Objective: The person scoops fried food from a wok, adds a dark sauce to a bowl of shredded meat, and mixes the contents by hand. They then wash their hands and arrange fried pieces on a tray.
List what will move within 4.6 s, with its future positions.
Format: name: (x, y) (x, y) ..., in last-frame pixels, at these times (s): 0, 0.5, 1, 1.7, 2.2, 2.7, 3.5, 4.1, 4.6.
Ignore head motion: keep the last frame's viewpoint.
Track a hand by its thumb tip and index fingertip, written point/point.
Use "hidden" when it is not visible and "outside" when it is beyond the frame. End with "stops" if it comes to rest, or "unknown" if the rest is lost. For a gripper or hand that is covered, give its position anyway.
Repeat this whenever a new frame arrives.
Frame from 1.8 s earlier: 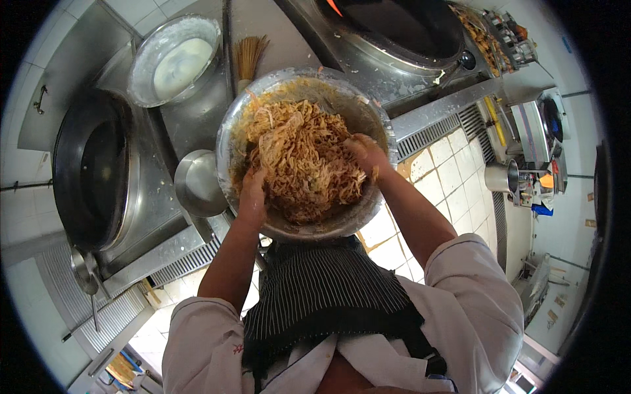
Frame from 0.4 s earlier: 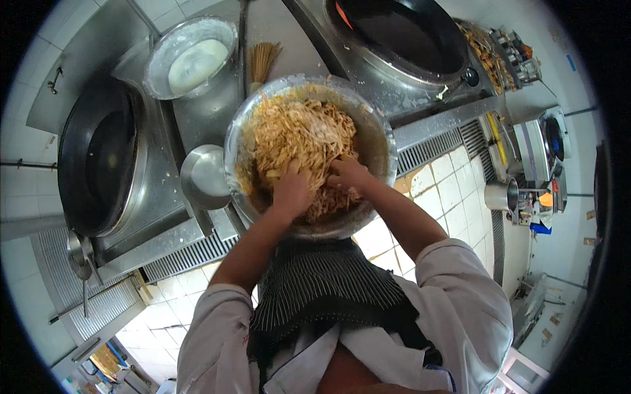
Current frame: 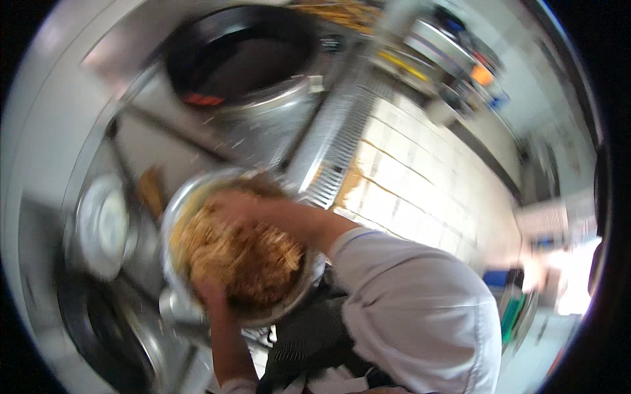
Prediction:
battered shredded meat mixture: (242, 251) (247, 253) (244, 248) (225, 264) (206, 283) (222, 275) (167, 313) (220, 262) (195, 295)
left hand: (212, 262)/(204, 257) (221, 220)/(213, 212) (236, 271)/(224, 256) (212, 276)/(208, 276) (202, 255)/(214, 243) (219, 283)/(231, 280) (147, 271)/(149, 252) (198, 264)/(199, 269) (195, 246)/(201, 247)
right hand: (212, 221)/(206, 202) (250, 241)/(246, 231) (238, 215)/(248, 208) (238, 215)/(235, 196) (210, 238)/(202, 236) (261, 205)/(265, 214) (174, 233)/(167, 219) (256, 208)/(256, 205) (210, 247)/(204, 239)

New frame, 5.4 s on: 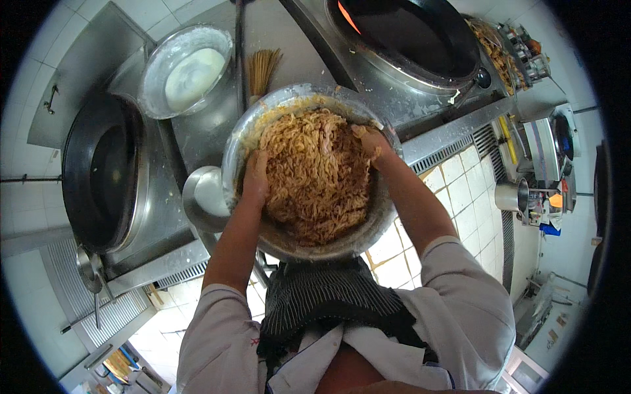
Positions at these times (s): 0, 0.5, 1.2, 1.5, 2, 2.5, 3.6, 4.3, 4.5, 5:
battered shredded meat mixture: (314, 175) (328, 170) (312, 179) (307, 178) (307, 178) (307, 178) (312, 169) (306, 185) (312, 181) (309, 177)
left hand: (265, 151)/(260, 148) (324, 148)/(324, 139) (283, 217)/(279, 196) (288, 218)/(282, 205) (279, 218)/(275, 212) (276, 215)/(271, 212) (281, 120)/(296, 124) (293, 222)/(281, 196) (289, 230)/(279, 207) (276, 219)/(262, 196)
right hand: (348, 125)/(349, 123) (350, 162)/(346, 153) (322, 157)/(324, 136) (365, 145)/(378, 121) (325, 100)/(332, 83) (264, 133)/(272, 134) (337, 130)/(323, 126) (334, 208)/(334, 185) (333, 142)/(343, 124) (331, 182)/(331, 157)

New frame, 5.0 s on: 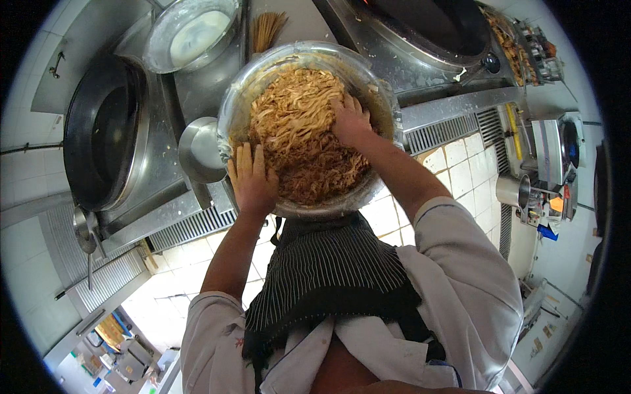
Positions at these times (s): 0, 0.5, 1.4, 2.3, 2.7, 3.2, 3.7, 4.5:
battered shredded meat mixture: (306, 133) (309, 135) (351, 147) (351, 147) (311, 134) (302, 135) (294, 107) (304, 129)
left hand: (268, 171)/(256, 146) (276, 169)/(263, 145) (450, 177)/(440, 175) (395, 162)/(361, 164) (285, 164)/(284, 157) (288, 146)/(296, 135) (251, 116)/(236, 109) (270, 134)/(273, 137)
right hand: (328, 140)/(330, 116) (312, 172)/(311, 147) (498, 217)/(494, 212) (495, 146)/(484, 146) (385, 92)/(373, 94) (310, 109)/(310, 121) (285, 42)/(264, 44) (277, 101)/(283, 100)

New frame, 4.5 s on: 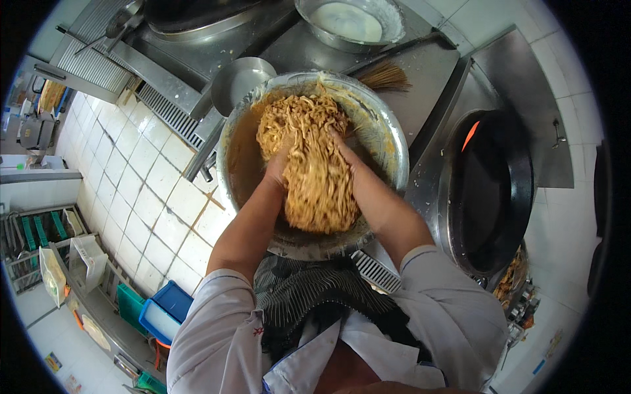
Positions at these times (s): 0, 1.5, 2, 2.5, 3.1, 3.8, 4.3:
battered shredded meat mixture: (314, 163) (313, 191) (313, 165) (338, 123) (312, 162) (322, 142) (317, 156)
left hand: (291, 134)/(290, 139) (277, 178)/(279, 177) (294, 141)/(312, 143) (297, 116)/(308, 111) (266, 186)/(270, 185) (292, 114)/(298, 101) (293, 170)/(296, 147)
right hand: (325, 124)/(329, 128) (360, 184)/(357, 179) (331, 152)/(312, 156) (387, 126)/(380, 118) (344, 136)/(353, 121) (364, 128)/(353, 115) (329, 182)/(344, 155)

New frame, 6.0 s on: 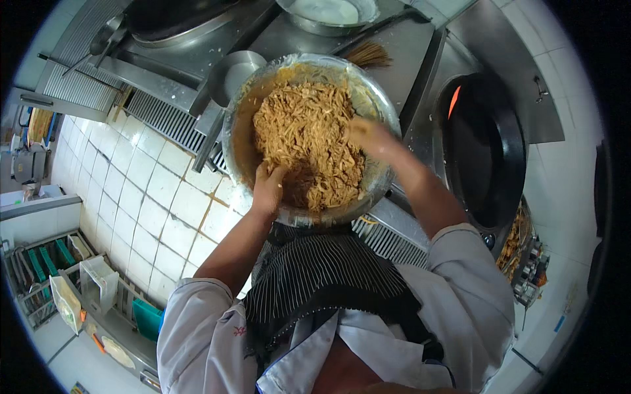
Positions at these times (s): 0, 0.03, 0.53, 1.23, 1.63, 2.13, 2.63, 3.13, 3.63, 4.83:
battered shredded meat mixture: (311, 141) (311, 141) (310, 143) (310, 141) (312, 140) (331, 118) (307, 127) (303, 137) (311, 129) (314, 136)
left hand: (288, 162)/(283, 155) (282, 163)/(275, 159) (285, 119)/(296, 113) (287, 151)/(284, 132) (299, 127)/(295, 132) (326, 94)/(319, 75) (293, 161)/(294, 143) (272, 136)/(291, 136) (288, 94)/(301, 94) (314, 87)/(305, 89)
right hand: (340, 145)/(346, 128) (342, 128)/(348, 114) (317, 119)/(309, 115) (326, 170)/(338, 140) (339, 144)/(340, 150) (365, 90)/(357, 79) (318, 169)/(325, 152) (334, 110)/(333, 118) (326, 98)/(314, 103) (322, 93)/(317, 92)

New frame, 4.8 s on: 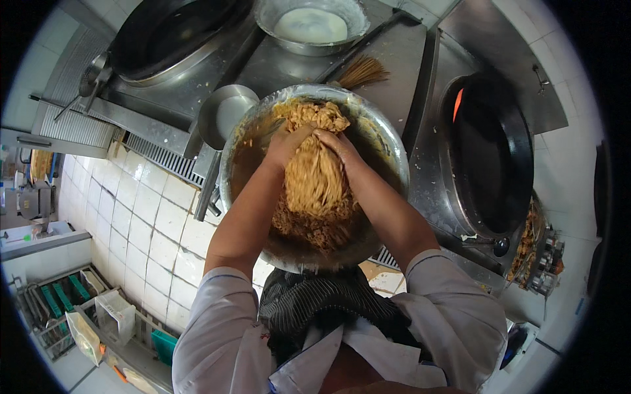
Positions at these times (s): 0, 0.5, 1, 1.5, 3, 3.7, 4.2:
battered shredded meat mixture: (315, 175) (335, 150) (319, 177) (319, 167) (291, 323) hidden hidden
left hand: (310, 122)/(300, 122) (321, 145)/(311, 117) (271, 228)/(266, 202) (273, 230)/(264, 198) (222, 376)/(217, 362) outside/(279, 393) (264, 386)/(264, 382)
right hand: (320, 127)/(314, 125) (349, 154)/(348, 134) (278, 189)/(276, 177) (295, 210)/(280, 186) (218, 315)/(219, 315) (210, 336)/(217, 333) (201, 357)/(205, 353)

